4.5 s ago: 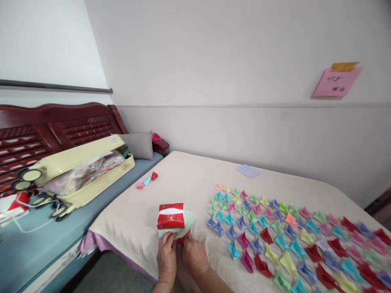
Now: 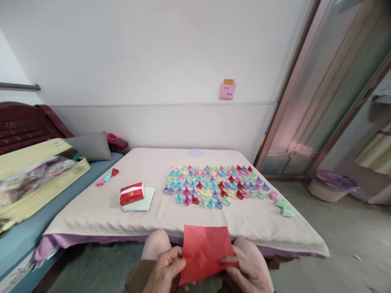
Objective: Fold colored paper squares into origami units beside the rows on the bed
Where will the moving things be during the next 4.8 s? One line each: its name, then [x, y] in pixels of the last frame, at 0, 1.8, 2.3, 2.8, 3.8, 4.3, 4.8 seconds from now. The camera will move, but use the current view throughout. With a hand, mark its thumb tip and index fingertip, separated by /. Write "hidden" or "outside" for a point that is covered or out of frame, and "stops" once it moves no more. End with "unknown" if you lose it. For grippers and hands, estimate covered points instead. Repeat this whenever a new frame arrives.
red paper square: [206, 252] hidden [208, 269] [206, 215] [197, 180] [204, 184] [203, 183]

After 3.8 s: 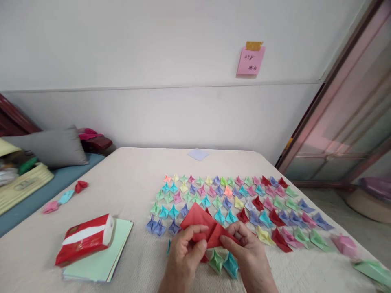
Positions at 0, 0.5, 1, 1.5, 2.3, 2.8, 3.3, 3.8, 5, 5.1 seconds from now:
red paper square: [203, 228] [218, 243] [215, 237] [222, 237] [215, 233] [215, 236] [217, 238] [221, 243] [207, 231] [206, 229]
left hand: [207, 242]/[207, 229] [213, 259]/[218, 238] [214, 238]/[214, 235] [213, 245]/[215, 236] [210, 243]/[211, 241] [210, 245]/[204, 228] [207, 244]/[200, 224] [212, 246]/[200, 221] [206, 232]/[204, 245] [203, 230]/[202, 243]
right hand: [220, 233]/[230, 240] [225, 244]/[229, 247] [222, 240]/[226, 248] [229, 244]/[228, 217] [225, 247]/[228, 254] [224, 239]/[234, 249] [225, 242]/[227, 225] [226, 242]/[226, 230] [230, 240]/[226, 223] [235, 237]/[233, 225]

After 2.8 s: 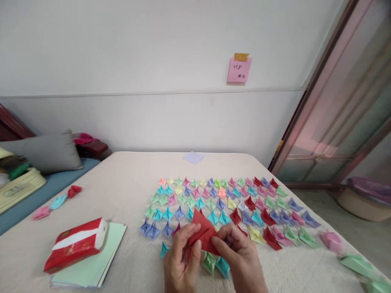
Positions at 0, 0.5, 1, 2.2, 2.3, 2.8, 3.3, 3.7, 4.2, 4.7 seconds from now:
red paper square: [204, 233] [206, 235] [210, 239] [197, 229] [196, 226] [201, 230] [200, 231] [204, 233] [205, 242] [204, 248]
left hand: [198, 241]/[194, 226] [196, 241]/[191, 222] [201, 242]/[191, 220] [196, 230]/[195, 243] [193, 228]/[193, 241] [203, 237]/[202, 240] [203, 238]/[203, 240] [205, 243]/[205, 242] [193, 227]/[200, 246] unknown
right hand: [212, 235]/[222, 245] [213, 237]/[215, 222] [214, 238]/[215, 226] [218, 236]/[215, 220] [223, 233]/[221, 221] [220, 242]/[214, 234] [220, 244]/[214, 245] [216, 246]/[214, 245] [216, 251]/[218, 261] [211, 252]/[215, 263]

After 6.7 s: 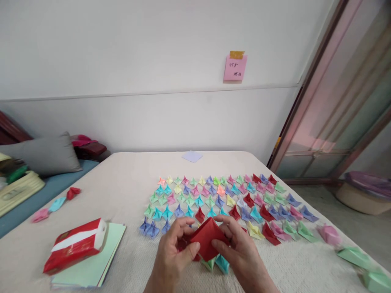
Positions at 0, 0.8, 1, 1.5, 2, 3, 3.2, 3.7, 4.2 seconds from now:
red paper square: [208, 238] [210, 238] [210, 239] [208, 249] [208, 243] [206, 238] [206, 237] [206, 235] [203, 232]
left hand: [200, 242]/[197, 225] [200, 246]/[204, 252] [199, 245]/[202, 251] [204, 246]/[205, 248] [199, 239]/[202, 234] [194, 244]/[203, 255] [192, 243]/[202, 254] [197, 244]/[199, 251] [202, 243]/[193, 244]
right hand: [213, 240]/[212, 221] [218, 240]/[217, 231] [215, 242]/[210, 234] [210, 245]/[207, 246] [215, 239]/[211, 239] [226, 247]/[219, 253] [226, 247]/[218, 253] [224, 246]/[216, 251] [220, 244]/[211, 249]

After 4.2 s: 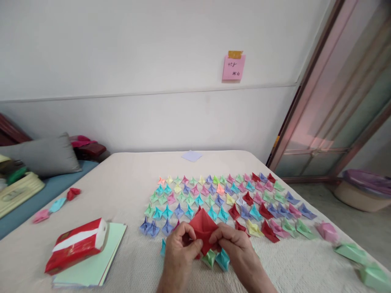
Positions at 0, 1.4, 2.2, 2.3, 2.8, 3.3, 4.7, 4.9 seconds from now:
red paper square: [203, 230] [203, 228] [208, 229] [209, 231] [211, 234] [207, 238] [206, 229] [206, 229]
left hand: [202, 241]/[193, 242] [203, 240]/[200, 233] [207, 241]/[191, 216] [209, 242]/[192, 217] [210, 244]/[197, 220] [196, 227]/[194, 240] [203, 228]/[204, 235] [202, 229]/[197, 239]
right hand: [220, 242]/[210, 247] [220, 228]/[222, 224] [209, 238]/[204, 231] [207, 239]/[203, 231] [208, 232]/[204, 232] [204, 235]/[202, 239] [212, 226]/[215, 236] [214, 227]/[220, 239]

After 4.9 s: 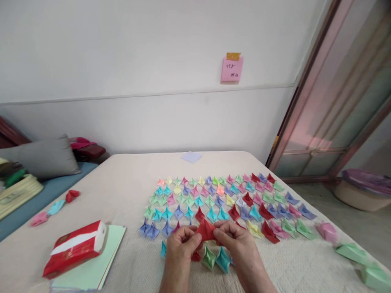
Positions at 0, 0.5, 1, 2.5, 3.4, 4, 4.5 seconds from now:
red paper square: [206, 230] [207, 235] [205, 236] [204, 242] [205, 238] [199, 235] [205, 236]
left hand: [202, 231]/[197, 241] [205, 238]/[199, 229] [203, 244]/[206, 230] [212, 255]/[204, 227] [209, 240]/[211, 246] [201, 237]/[204, 237] [204, 239]/[207, 243]
right hand: [214, 229]/[221, 241] [215, 232]/[222, 237] [217, 221]/[219, 228] [217, 235]/[215, 246] [214, 237]/[209, 238] [218, 233]/[217, 245] [215, 238]/[213, 240]

